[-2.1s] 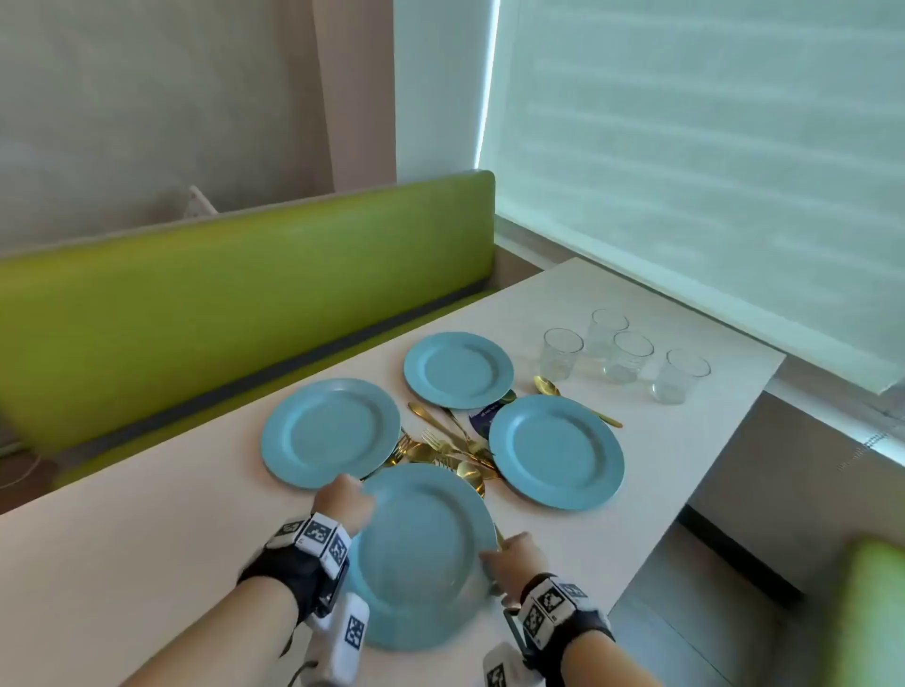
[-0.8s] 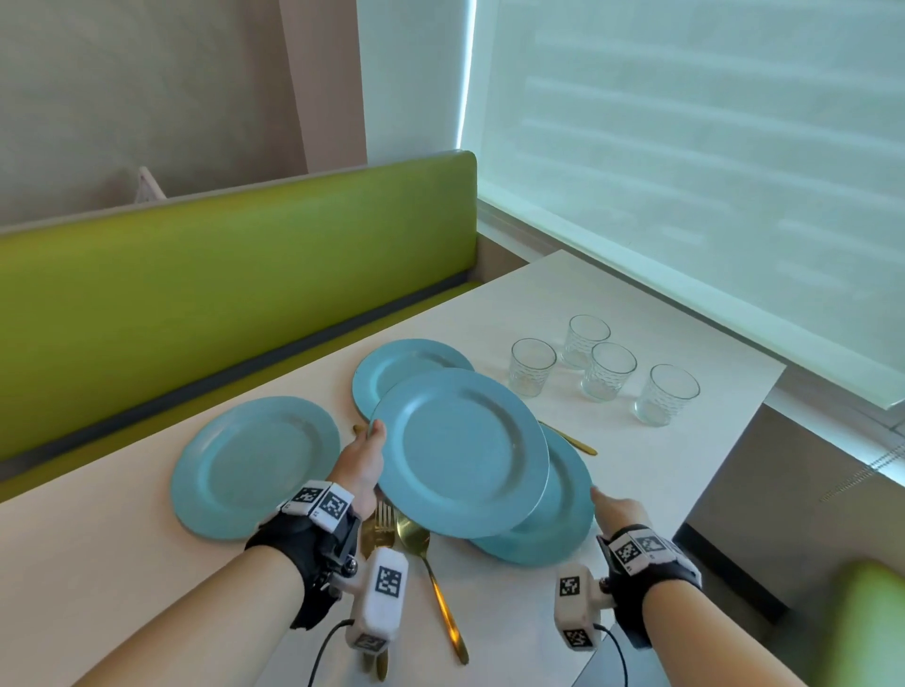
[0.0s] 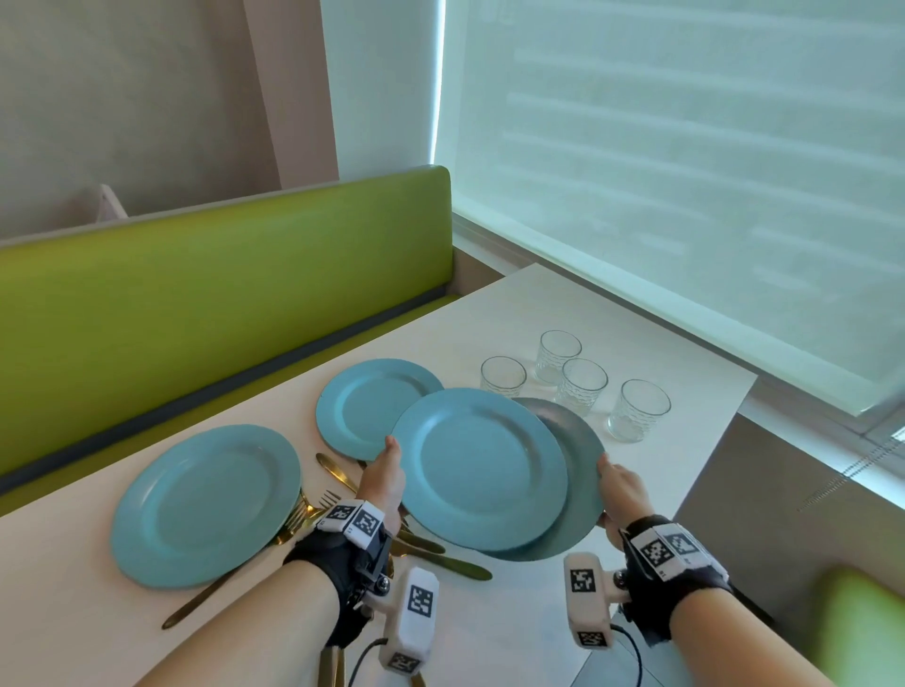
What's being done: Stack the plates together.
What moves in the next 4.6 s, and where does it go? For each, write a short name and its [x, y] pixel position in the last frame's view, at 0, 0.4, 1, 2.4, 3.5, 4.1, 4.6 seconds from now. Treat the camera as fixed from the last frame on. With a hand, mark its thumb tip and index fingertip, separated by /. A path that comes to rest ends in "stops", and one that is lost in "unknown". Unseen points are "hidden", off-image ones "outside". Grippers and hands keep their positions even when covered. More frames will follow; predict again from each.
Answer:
blue plate: [478, 467] [486, 465] [459, 462] [346, 477] [299, 444] [320, 435] [303, 485]
blue plate: [206, 504] [206, 504] [201, 501] [190, 492] hidden hidden hidden
blue plate: [375, 407] [375, 407] [375, 407] [375, 407] [402, 407] [402, 383] [356, 436]
left hand: [390, 433]/[404, 449] [399, 432]/[401, 437] [290, 455]/[270, 471] [105, 497]/[150, 504] [174, 434]/[198, 449] [189, 423]/[220, 433] [120, 483]/[165, 489]
right hand: [597, 452]/[577, 474] [587, 462]/[570, 474] [534, 432]/[520, 447] [419, 445]/[402, 456] [427, 408]/[447, 414] [434, 362]/[428, 384] [364, 463]/[388, 449]

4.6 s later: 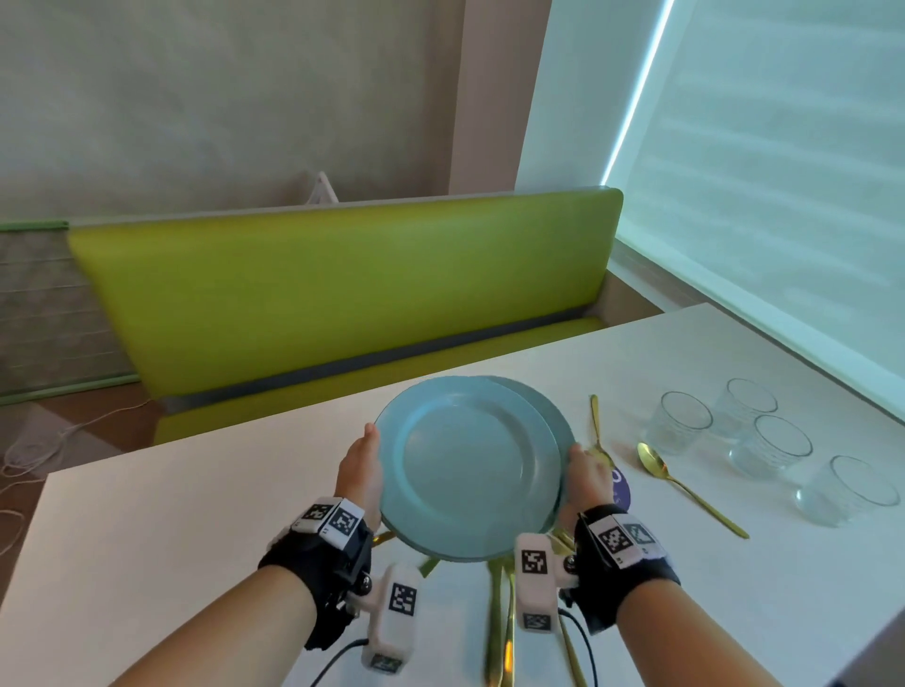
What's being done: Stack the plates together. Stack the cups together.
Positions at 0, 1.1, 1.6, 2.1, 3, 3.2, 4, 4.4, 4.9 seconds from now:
blue plate: [467, 466] [214, 604] [175, 567] [164, 542] [160, 529] stops
clear drinking glass: [677, 422] [677, 422] [677, 422] [677, 422] [677, 422] [677, 422] [667, 425] [669, 415] [638, 419]
left hand: [368, 422]/[387, 436] [84, 578]/[99, 588] [30, 550]/[54, 584] [8, 515]/[64, 556] [401, 427]/[396, 418] [534, 430]/[519, 418] [705, 451]/[645, 405] [700, 434]/[659, 402] [671, 440]/[624, 403]
right hand: [555, 463]/[572, 457] [287, 549]/[284, 578] [252, 509]/[251, 536] [229, 482]/[235, 509] [574, 510]/[572, 532] [694, 521]/[694, 533] [776, 495]/[798, 492] [738, 462]/[790, 465] [733, 455]/[775, 454]

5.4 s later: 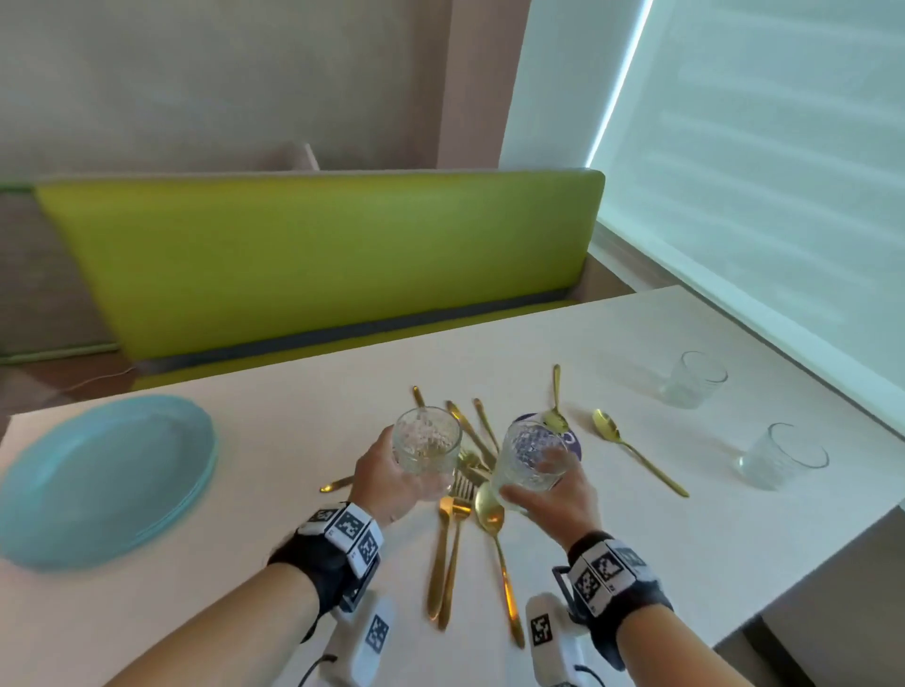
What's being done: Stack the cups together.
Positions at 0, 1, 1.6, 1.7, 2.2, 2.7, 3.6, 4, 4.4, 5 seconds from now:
clear drinking glass: [426, 448] [52, 611] [20, 593] outside stops
clear drinking glass: [530, 462] [127, 598] [100, 578] stops
clear drinking glass: [693, 380] [693, 380] [693, 380] [693, 380] [693, 380] [693, 380] [691, 379] [691, 381] [649, 399] [371, 541]
clear drinking glass: [782, 456] [782, 456] [782, 456] [782, 456] [782, 456] [782, 456] [781, 455] [782, 452] [750, 453] [458, 575]
left hand: [452, 478]/[418, 433] [72, 660]/[33, 594] [65, 629]/outside [51, 627]/outside [278, 455]/[219, 410] [604, 391]/[580, 359] [704, 402]/[657, 368] [710, 403]/[673, 370] [672, 423]/[634, 383] [398, 586]/[357, 513]
right hand: [502, 490]/[538, 453] [117, 653]/[185, 563] [127, 616]/[183, 524] [142, 617]/[203, 523] [410, 528]/[418, 515] [730, 489]/[737, 488] [749, 466]/[792, 458] [747, 464]/[787, 455] [712, 470]/[752, 455] [433, 606]/[480, 543]

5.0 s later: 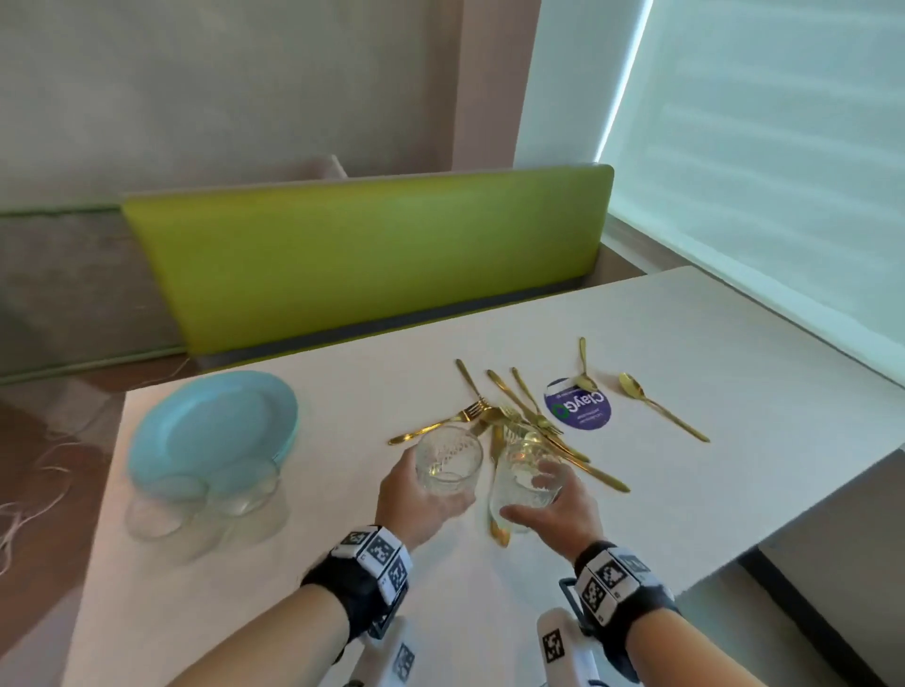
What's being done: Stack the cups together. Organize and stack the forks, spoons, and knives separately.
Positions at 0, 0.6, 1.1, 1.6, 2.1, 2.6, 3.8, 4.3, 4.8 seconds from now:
clear drinking glass: [448, 465] [245, 575] [182, 601] [172, 582] [165, 566] stops
clear drinking glass: [525, 482] [332, 559] [256, 585] [226, 570] [223, 563] [223, 563] hidden hidden hidden
gold fork: [441, 422] [441, 422] [441, 422] [441, 422] [441, 422] [441, 422] [441, 394] [448, 388] [460, 394]
gold fork: [502, 481] [502, 481] [502, 481] [502, 481] [502, 481] [502, 481] [502, 481] [512, 479] [487, 399]
left hand: [476, 493]/[433, 445] [275, 613]/[223, 561] [213, 638]/[161, 587] [218, 609]/[157, 577] [194, 584]/[74, 538] [398, 414]/[383, 387] [426, 407]/[426, 409] [443, 395]/[445, 400] [459, 400]/[468, 407]
right hand: [502, 513]/[535, 468] [326, 599]/[363, 527] [261, 627]/[300, 541] [256, 605]/[284, 525] [331, 554]/[349, 497] [506, 464]/[509, 453] [509, 467]/[519, 470] [508, 479]/[518, 489] [481, 404]/[487, 412]

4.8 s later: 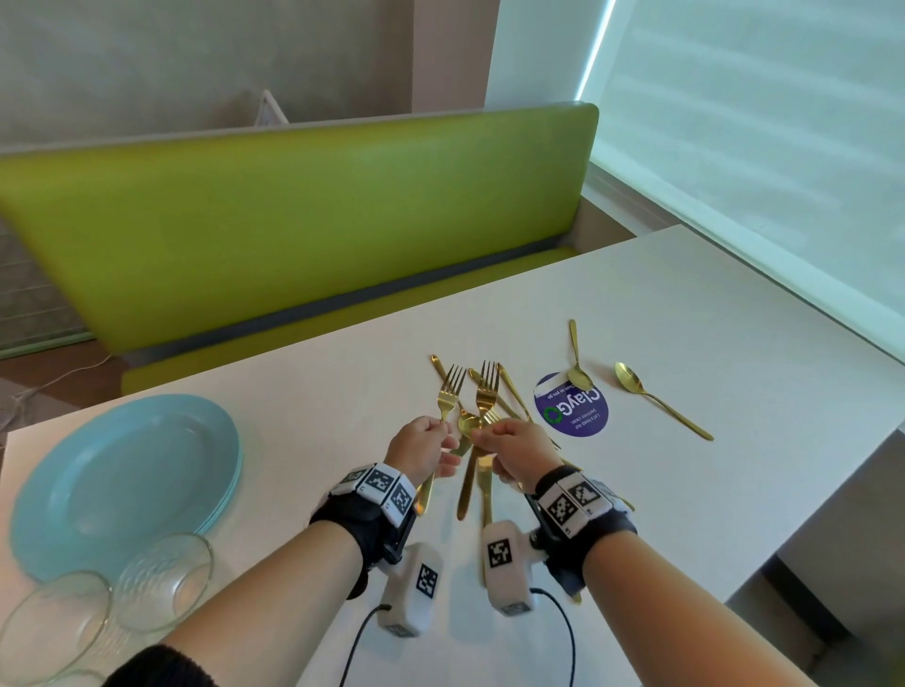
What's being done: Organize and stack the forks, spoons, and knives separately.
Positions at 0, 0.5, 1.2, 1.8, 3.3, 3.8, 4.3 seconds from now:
gold fork: [443, 418] [459, 417] [426, 405] [417, 404] [406, 405] [406, 404] [424, 477]
gold fork: [478, 429] [460, 428] [428, 401] [419, 400] hidden hidden hidden
gold fork: [515, 431] [515, 431] [512, 430] [476, 373] [409, 394] hidden hidden
gold fork: [515, 394] [515, 394] [515, 394] hidden [515, 389] [445, 427] [433, 459]
left hand: [442, 424]/[453, 431] [454, 419]/[474, 429] [424, 405]/[436, 418] [421, 406]/[430, 411] [405, 407]/[418, 413] [403, 421]/[418, 414] [443, 442]/[455, 443]
right hand: [470, 432]/[478, 444] [452, 431]/[457, 444] [527, 431]/[529, 429] [475, 374]/[476, 386] [525, 395]/[534, 403] [438, 407]/[436, 412] [437, 417]/[434, 426]

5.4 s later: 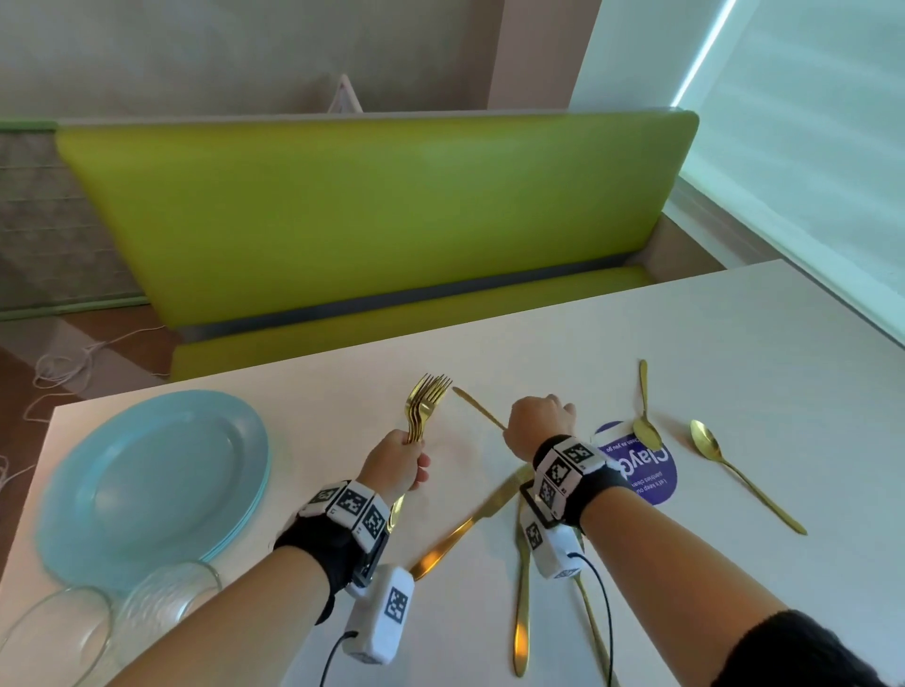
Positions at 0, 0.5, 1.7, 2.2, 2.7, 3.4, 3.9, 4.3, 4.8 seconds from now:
gold fork: [414, 433] [484, 497] [506, 565] [479, 557] [504, 553] [571, 456] [578, 442] [581, 429] [575, 425]
gold spoon: [501, 425] outside outside outside hidden hidden hidden hidden hidden
gold spoon: [585, 602] [585, 602] [583, 591] [565, 575] [531, 557] [580, 453] [585, 439] [586, 427] hidden
gold spoon: [741, 475] [741, 475] [741, 475] [741, 475] [741, 475] [721, 457] [715, 475] [646, 421] [580, 427]
left hand: [416, 440]/[425, 446] [476, 510]/[489, 524] [517, 587]/[535, 580] [495, 558]/[506, 575] [528, 566]/[538, 575] [585, 460]/[598, 471] [600, 459]/[603, 450] [600, 432]/[606, 437] [592, 424]/[600, 433]
right hand: [513, 423]/[519, 420] [505, 502]/[507, 501] [590, 615]/[598, 603] [563, 596]/[568, 613] [518, 586]/[525, 602] [711, 467]/[712, 472] [742, 486]/[735, 494] [653, 429]/[657, 439] [591, 430]/[597, 440]

